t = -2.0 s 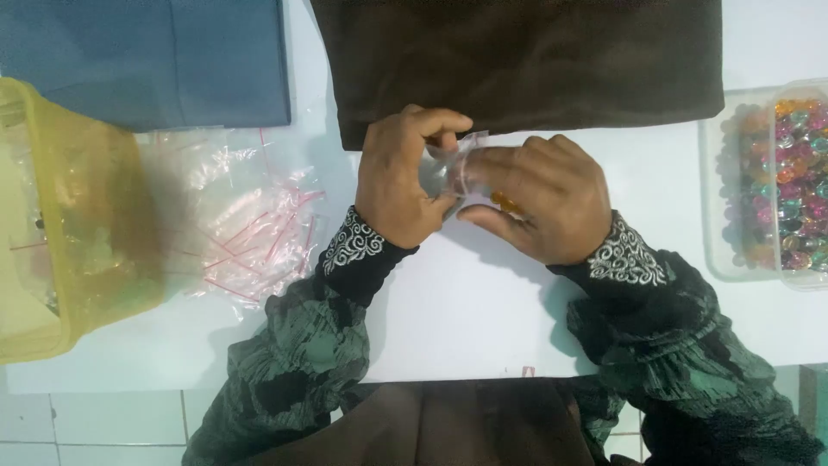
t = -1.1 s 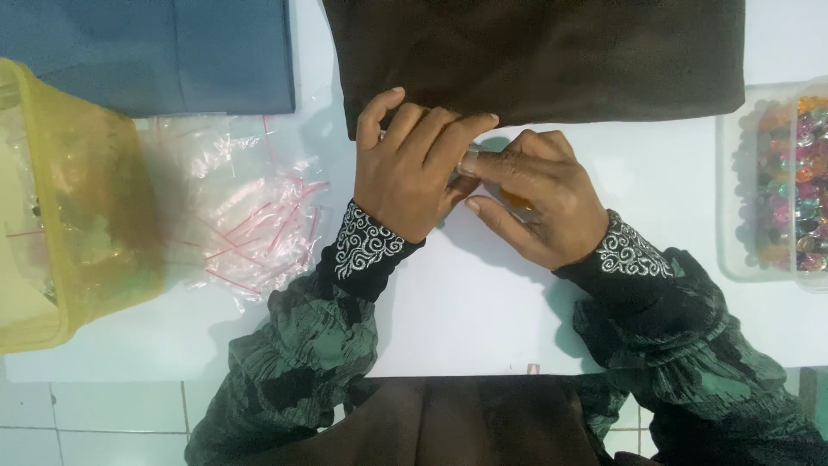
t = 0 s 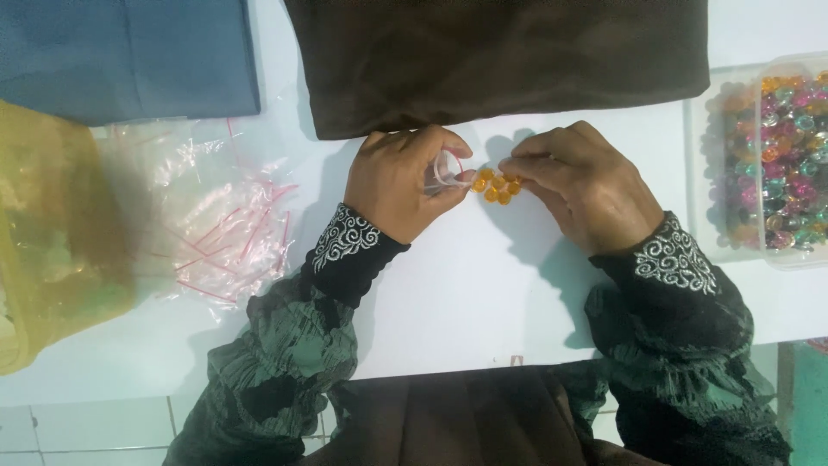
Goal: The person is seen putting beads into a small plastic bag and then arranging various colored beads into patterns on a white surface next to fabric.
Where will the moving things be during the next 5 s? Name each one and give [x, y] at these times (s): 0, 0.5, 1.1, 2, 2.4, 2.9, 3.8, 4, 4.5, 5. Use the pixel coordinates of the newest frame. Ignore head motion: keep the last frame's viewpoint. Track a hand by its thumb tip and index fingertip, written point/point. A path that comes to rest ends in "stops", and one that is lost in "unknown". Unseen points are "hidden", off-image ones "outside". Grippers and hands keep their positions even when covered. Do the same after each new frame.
small clear zip bag: [446, 171] [457, 179] [455, 178] [438, 166] [450, 172] [453, 180] [428, 162] [433, 166] [452, 180] [438, 173]
left hand: [471, 175]/[458, 158] [483, 192]/[471, 169] [477, 200]/[458, 171] [475, 178]/[464, 155] [479, 190]/[472, 164] [480, 198]/[460, 179] [473, 169]/[458, 148] [477, 171]/[466, 150] [485, 191]/[465, 172] [480, 180]/[467, 162]
right hand: [520, 180]/[508, 160] [530, 164]/[516, 163] [479, 182]/[459, 170] [487, 187]/[476, 183] [503, 165]/[485, 167] [476, 167]/[447, 172] [509, 200]/[484, 182] [500, 188]/[492, 186] [458, 158]/[454, 161] [526, 210]/[498, 186]

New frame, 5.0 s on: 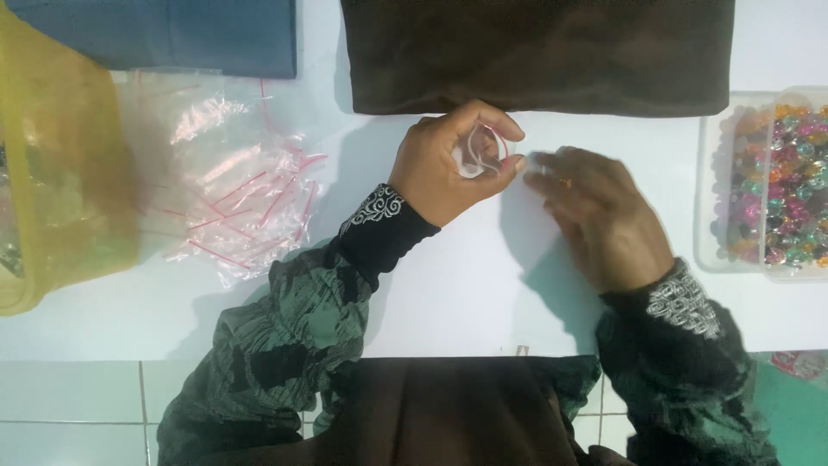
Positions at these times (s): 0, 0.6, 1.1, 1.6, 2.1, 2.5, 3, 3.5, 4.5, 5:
small clear zip bag: [480, 151] [489, 160] [482, 154] [542, 98] [543, 123] [523, 132] [510, 143] [560, 81] [520, 84] [510, 145]
bunch of orange beads: hidden hidden hidden [533, 128] [554, 148] [543, 140] [530, 155] [559, 114] [541, 122] [527, 156]
left hand: [520, 163]/[512, 143] [530, 176]/[522, 150] [514, 168]/[503, 136] [520, 160]/[519, 114] [523, 171]/[526, 147] [528, 176]/[519, 118] [503, 129]/[504, 126] [525, 154]/[522, 96] [512, 127]/[510, 93] [517, 141]/[513, 126]
right hand: [553, 199]/[531, 173] [557, 151]/[549, 150] [486, 170]/[506, 140] [602, 90]/[625, 61] [589, 93]/[578, 109] [567, 106]/[562, 124] [541, 127]/[528, 123] [571, 98]/[562, 97] [522, 135]/[525, 123] [532, 130]/[535, 124]

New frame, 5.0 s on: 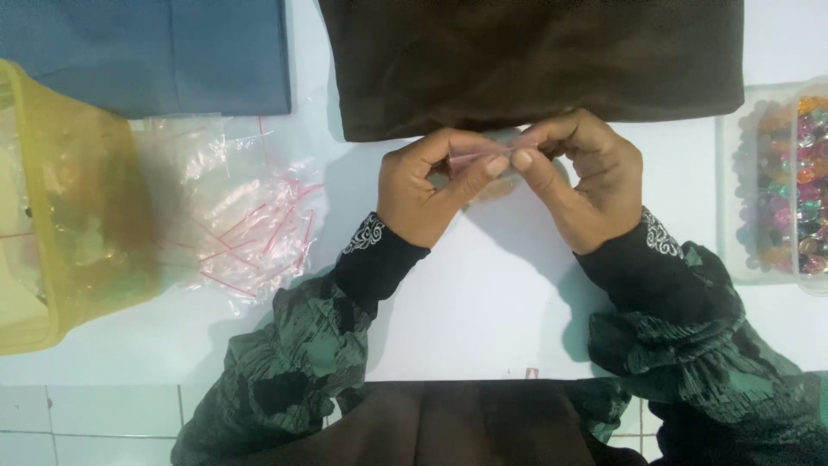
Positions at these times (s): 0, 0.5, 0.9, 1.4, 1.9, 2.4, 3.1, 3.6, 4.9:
small clear zip bag: [495, 170] [498, 167] [499, 146] [516, 105] [555, 86] [527, 96] [524, 111] [519, 134] [495, 119]
bunch of orange beads: [494, 189] [494, 187] [490, 190] [494, 155] [533, 116] [512, 138] [505, 153] [494, 178] [486, 167]
left hand: [500, 166]/[498, 150] [487, 153]/[500, 153] [472, 142]/[489, 140] [503, 167]/[498, 125] [493, 152]/[473, 90] [486, 153]/[490, 106] [491, 160]/[495, 119] [481, 144]/[496, 138] [470, 135]/[481, 136]
right hand: [517, 152]/[521, 146] [523, 150]/[530, 151] [512, 158]/[521, 148] [509, 160]/[520, 136] [552, 117]/[564, 98] [558, 116]/[570, 88] [538, 131]/[533, 113] [519, 145]/[521, 152] [502, 170]/[506, 153]

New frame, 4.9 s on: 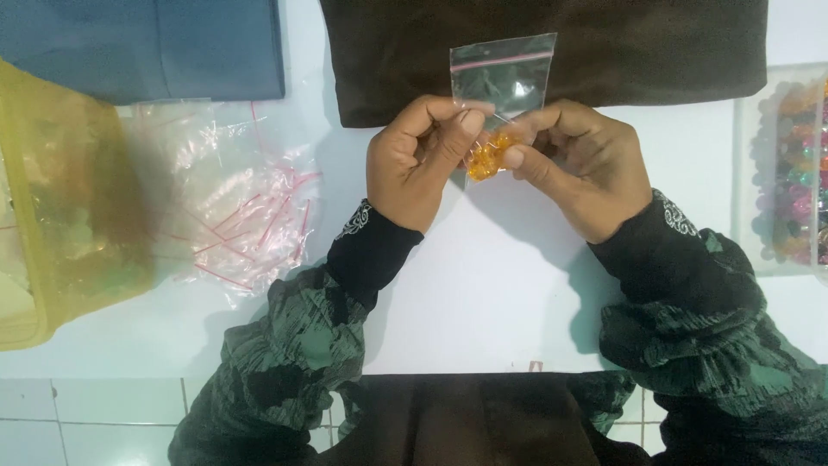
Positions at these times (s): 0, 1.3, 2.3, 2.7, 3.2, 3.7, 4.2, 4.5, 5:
small clear zip bag: [499, 104] [514, 98] [499, 83] [513, 82] [528, 97] [517, 113] [514, 118] [515, 119] [507, 143]
bunch of orange beads: [489, 155] [503, 140] [498, 132] [501, 127] [503, 140] [505, 161] [497, 165] [497, 165] [500, 157]
left hand: [472, 121]/[484, 121] [507, 160]/[504, 99] [507, 153]/[502, 102] [500, 145]/[499, 105] [498, 146]/[504, 116] [494, 140]/[501, 127] [480, 127]/[495, 109] [481, 128]/[494, 109] [462, 124]/[485, 130]
right hand: [506, 158]/[511, 140] [562, 121]/[534, 106] [513, 142]/[518, 125] [513, 143]/[521, 127] [527, 129]/[532, 123] [521, 133]/[521, 131] [546, 119]/[526, 110] [542, 119]/[528, 109] [556, 122]/[535, 140]

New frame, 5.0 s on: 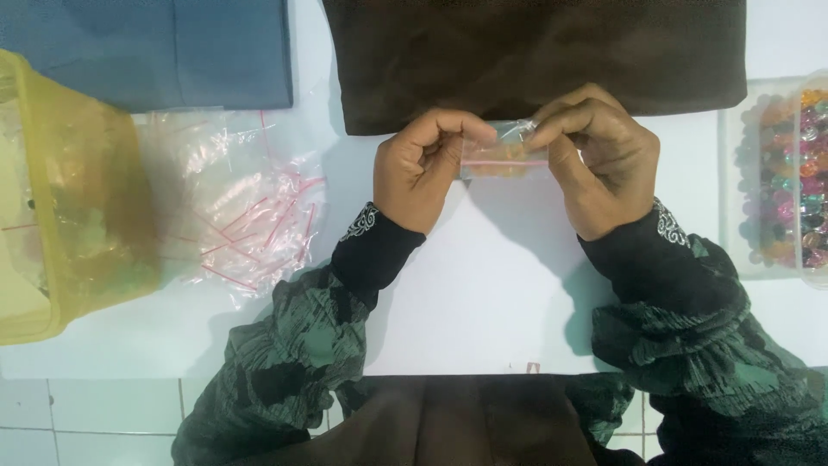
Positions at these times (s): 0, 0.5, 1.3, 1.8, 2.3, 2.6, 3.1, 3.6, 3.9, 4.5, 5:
small clear zip bag: [505, 149] [519, 134] [272, 143] hidden hidden hidden hidden hidden hidden hidden hidden
bunch of orange beads: [498, 162] [495, 179] [273, 175] hidden hidden hidden hidden hidden hidden hidden hidden
left hand: [463, 130]/[484, 136] [483, 141]/[500, 131] [250, 124]/[242, 56] [225, 156]/[232, 117] unknown
right hand: [551, 130]/[531, 146] [531, 137]/[538, 140] [304, 87]/[307, 66] [212, 150]/[229, 126] [391, 304]/[371, 254] outside outside outside outside outside outside

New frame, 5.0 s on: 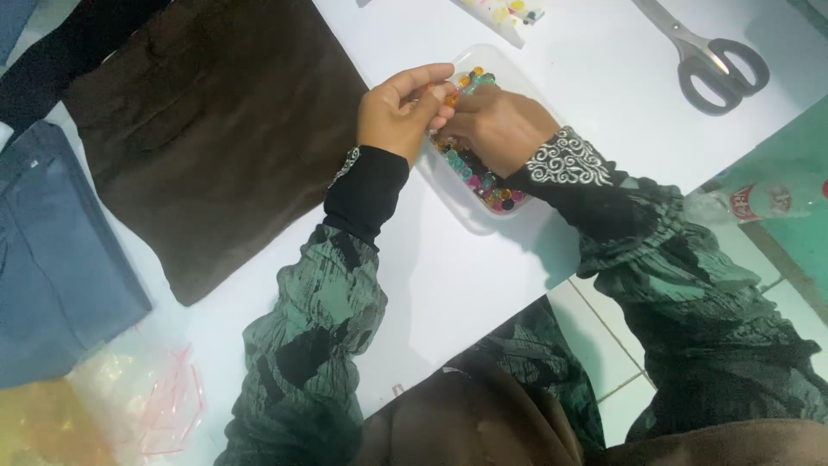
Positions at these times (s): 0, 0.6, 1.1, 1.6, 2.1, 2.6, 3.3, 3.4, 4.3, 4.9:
bunch of pink beads: hidden [473, 102] [375, 201] [270, 254] [271, 251] [271, 251] [271, 251] [271, 251] [271, 251] hidden
single orange bead: [450, 100] hidden hidden [261, 258] [272, 255] [249, 262] hidden hidden hidden hidden
left hand: [442, 88]/[452, 70] [444, 95]/[456, 74] [340, 219]/[350, 200] [281, 264]/[261, 231] [287, 262]/[268, 239] [255, 263]/[252, 251] [339, 227]/[324, 200] [367, 192]/[363, 166] [463, 116]/[472, 110] [440, 92]/[454, 75]
right hand: [457, 129]/[446, 135] [471, 111]/[464, 100] [376, 202]/[362, 198] [286, 252]/[267, 247] [302, 249]/[277, 230] [274, 256]/[257, 238] [384, 187]/[371, 178] [440, 147]/[430, 138] [519, 99]/[482, 97] [471, 113]/[446, 114]

